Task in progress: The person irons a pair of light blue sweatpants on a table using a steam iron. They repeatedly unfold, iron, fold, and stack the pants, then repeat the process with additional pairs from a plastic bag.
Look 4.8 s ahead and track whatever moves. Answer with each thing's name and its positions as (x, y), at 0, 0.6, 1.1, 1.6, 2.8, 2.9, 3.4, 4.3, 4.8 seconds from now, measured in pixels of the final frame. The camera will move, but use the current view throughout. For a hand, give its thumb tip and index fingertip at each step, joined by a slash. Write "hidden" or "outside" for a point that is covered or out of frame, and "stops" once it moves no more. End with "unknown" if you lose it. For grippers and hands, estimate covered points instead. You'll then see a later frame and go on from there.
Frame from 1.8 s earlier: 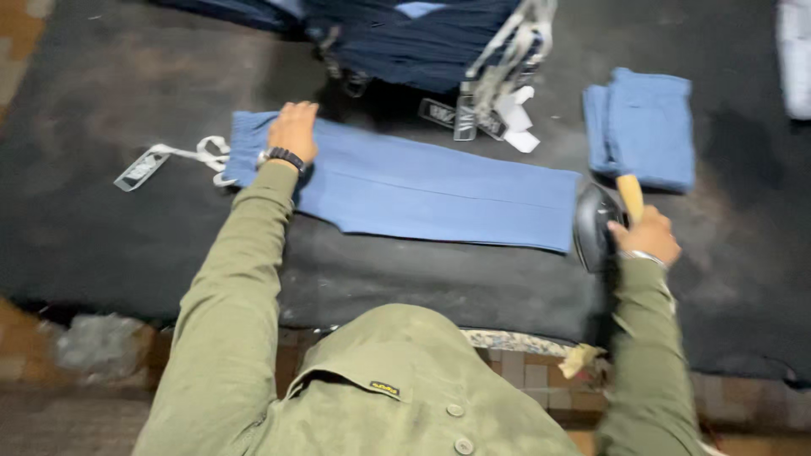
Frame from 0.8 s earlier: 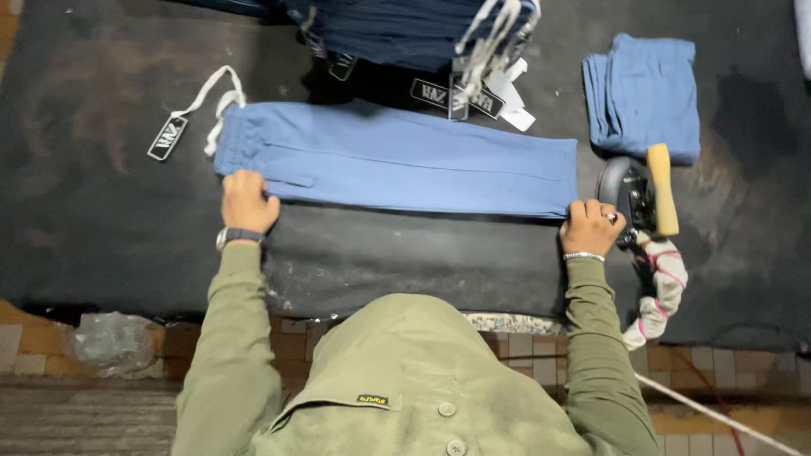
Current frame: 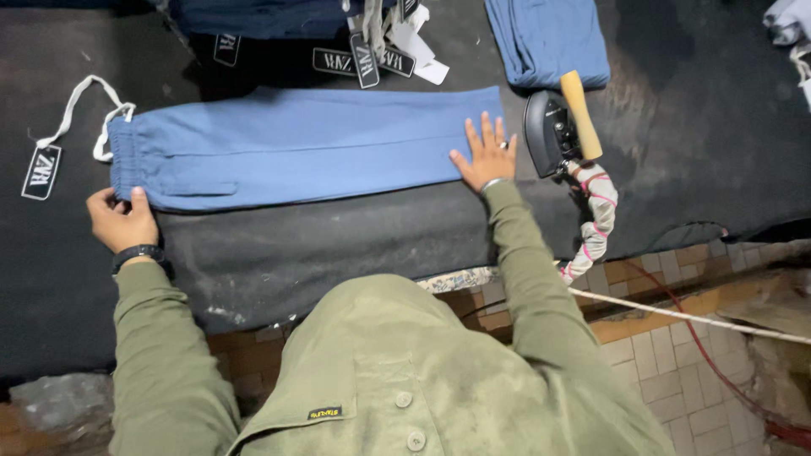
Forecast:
light blue sweatpants: (310, 148) (294, 145) (282, 145) (250, 166) (302, 145) (302, 145) (302, 145) (230, 147) (224, 153)
steam iron with wooden handle: (558, 129) (546, 120) (397, 99) (251, 96) (521, 133) (530, 135) (534, 128) stops
left hand: (138, 182)/(110, 180) (134, 183)/(109, 174) (137, 181)/(112, 172) (116, 180)/(96, 170) (105, 215)/(58, 201) (133, 205)/(103, 192) (350, 189)/(331, 152) (172, 190)/(169, 188) (165, 185)/(165, 195)
right hand: (454, 153)/(468, 120) (556, 124)/(575, 116) (408, 103)/(424, 89) (256, 87)/(279, 75) (536, 131)/(557, 122) (561, 121)/(571, 118) (462, 141)/(481, 118) (336, 193)/(323, 163) (292, 152)/(294, 109)

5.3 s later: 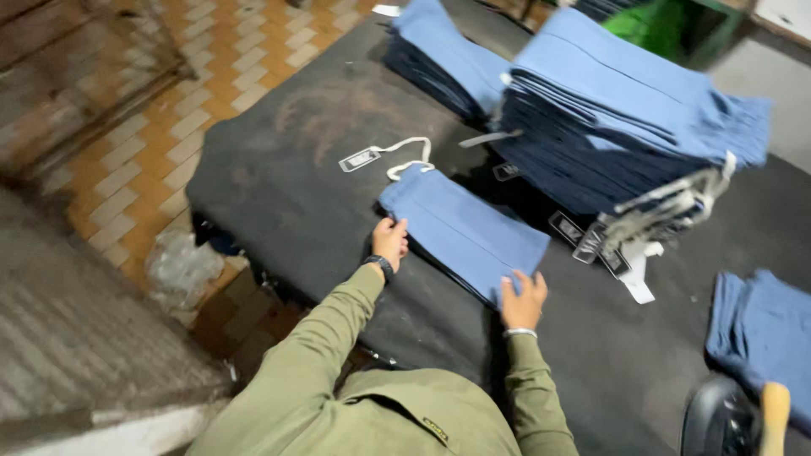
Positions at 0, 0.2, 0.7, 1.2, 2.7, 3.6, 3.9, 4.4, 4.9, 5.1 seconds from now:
light blue sweatpants: (464, 231) (462, 229) (459, 229) (460, 230) (477, 240) (529, 293) (567, 265) (713, 84) (730, 86) (730, 86)
left hand: (407, 214)/(404, 218) (415, 209)/(410, 208) (405, 216)/(395, 210) (404, 220)/(395, 211) (520, 275)/(527, 258) (448, 276)/(432, 269) (475, 189)/(468, 184) (534, 63)/(514, 49) (625, 418)/(664, 455) (631, 447)/outside
right hand: (500, 274)/(515, 262) (502, 277)/(506, 266) (504, 286)/(522, 284) (528, 237)/(536, 232) (548, 302)/(534, 286) (585, 349)/(620, 337) (653, 311)/(659, 297) (790, 162)/outside (798, 365)/outside (766, 342)/outside

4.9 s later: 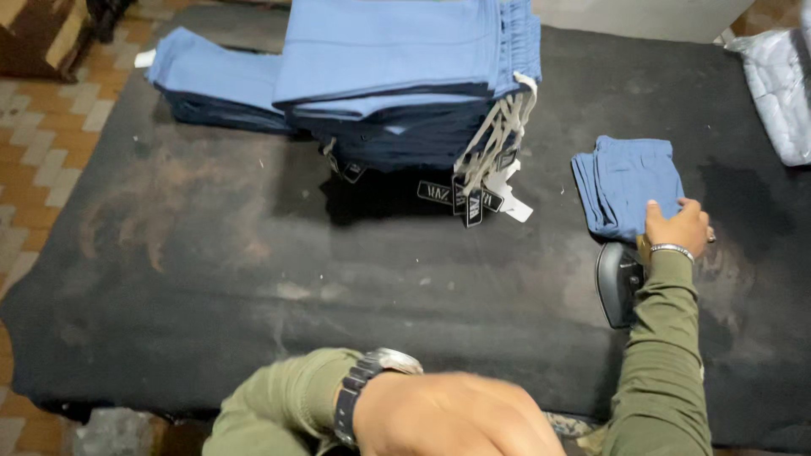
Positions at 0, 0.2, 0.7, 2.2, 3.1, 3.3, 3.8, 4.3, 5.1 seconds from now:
light blue sweatpants: (627, 185) (627, 185) (627, 185) (631, 187) (490, 259) (449, 304) (461, 306) (403, 305) (382, 267)
left hand: outside outside (372, 202)/(364, 183) (313, 116)/(295, 99) (333, 285)/(358, 273) (354, 291)/(368, 283) (395, 311)/(404, 290) (263, 308)/(238, 305) (227, 256)/(189, 240)
right hand: (648, 203)/(677, 197) (617, 202)/(648, 187) (470, 142)/(514, 113) (645, 209)/(680, 213) (501, 340)/(511, 332) (498, 370)/(504, 369) (477, 300)/(488, 284) (515, 364)/(526, 359) (510, 279)/(514, 270)

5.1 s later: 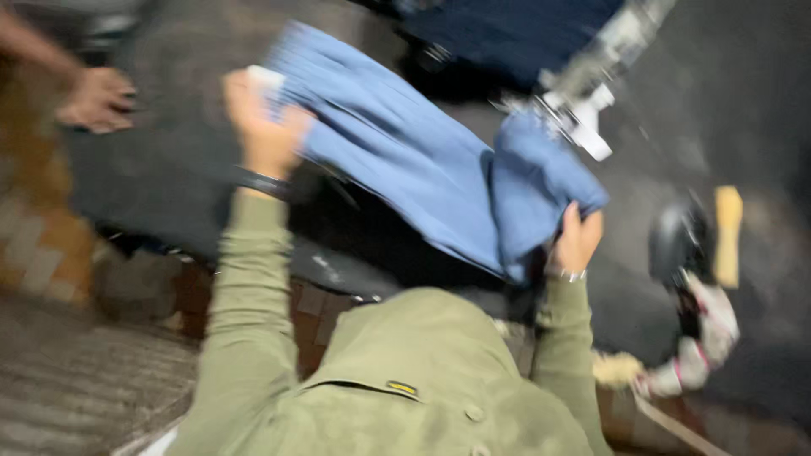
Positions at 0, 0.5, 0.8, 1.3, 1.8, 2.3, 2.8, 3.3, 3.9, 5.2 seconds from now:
light blue sweatpants: (437, 171) (390, 173) (388, 169) (387, 170) (381, 172) (380, 172) (380, 170) (371, 170) (416, 171) (438, 184)
left hand: (294, 113)/(261, 82) (319, 207)/(312, 194) (338, 212)/(337, 191) (331, 210)/(328, 194) (344, 207)/(336, 191) (343, 200)/(335, 192) (329, 200)/(331, 195) (339, 200)/(329, 188) (335, 185)/(326, 186) (348, 218)/(341, 216)
right hand: (569, 210)/(574, 202) (581, 288)/(587, 289) (554, 264)/(570, 272) (568, 258)/(585, 257) (476, 263)/(482, 256) (469, 240)/(480, 230) (570, 221)/(586, 218) (568, 268)/(588, 278) (556, 238)/(568, 247) (596, 257)/(609, 267)

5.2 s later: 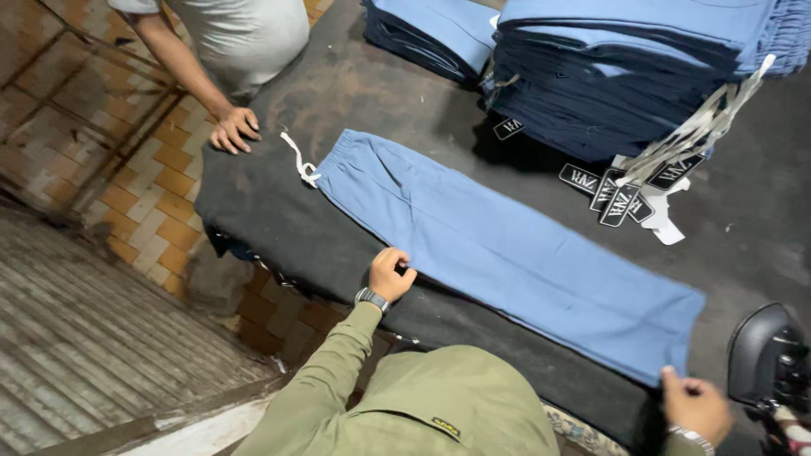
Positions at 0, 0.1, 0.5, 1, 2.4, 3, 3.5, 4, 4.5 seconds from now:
light blue sweatpants: (501, 247) (496, 248) (465, 244) (462, 247) (472, 247) (475, 249) (515, 262) (501, 145) (514, 231)
left hand: (409, 263)/(403, 259) (408, 265)/(404, 264) (398, 267)/(397, 265) (396, 269)/(394, 268) (394, 265)/(390, 264) (396, 262)/(392, 262) (410, 229)/(408, 223) (297, 103)/(308, 79) (448, 255)/(444, 248)
right hand: (668, 360)/(684, 376) (654, 364)/(675, 379) (539, 340)/(551, 341) (643, 379)/(657, 399) (674, 371)/(681, 389) (663, 390)/(672, 406) (737, 370)/(721, 372) (741, 273)/(730, 269) (715, 343)/(714, 339)

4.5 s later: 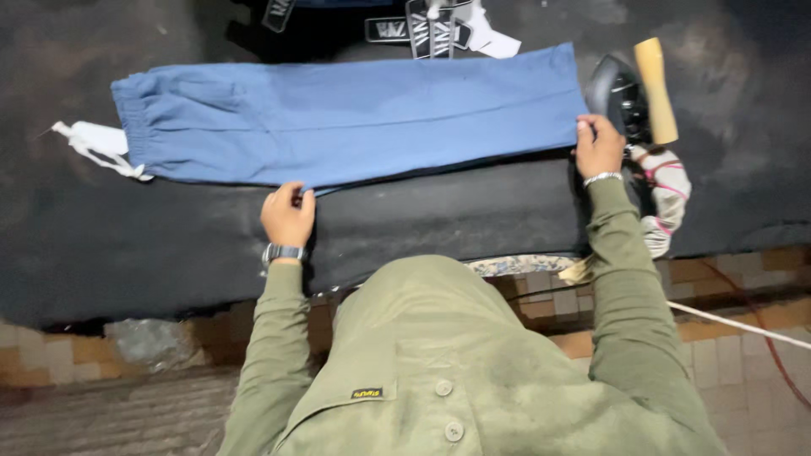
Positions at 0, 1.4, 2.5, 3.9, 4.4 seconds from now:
light blue sweatpants: (355, 123) (317, 122) (320, 123) (330, 124) (335, 122)
steam iron with wooden handle: (630, 99) (630, 99) (632, 86) (464, 92) (432, 152)
right hand: (579, 120)/(577, 117) (520, 90)/(539, 49) (647, 90)/(674, 80) (485, 97)/(501, 80) (461, 144)/(464, 127)

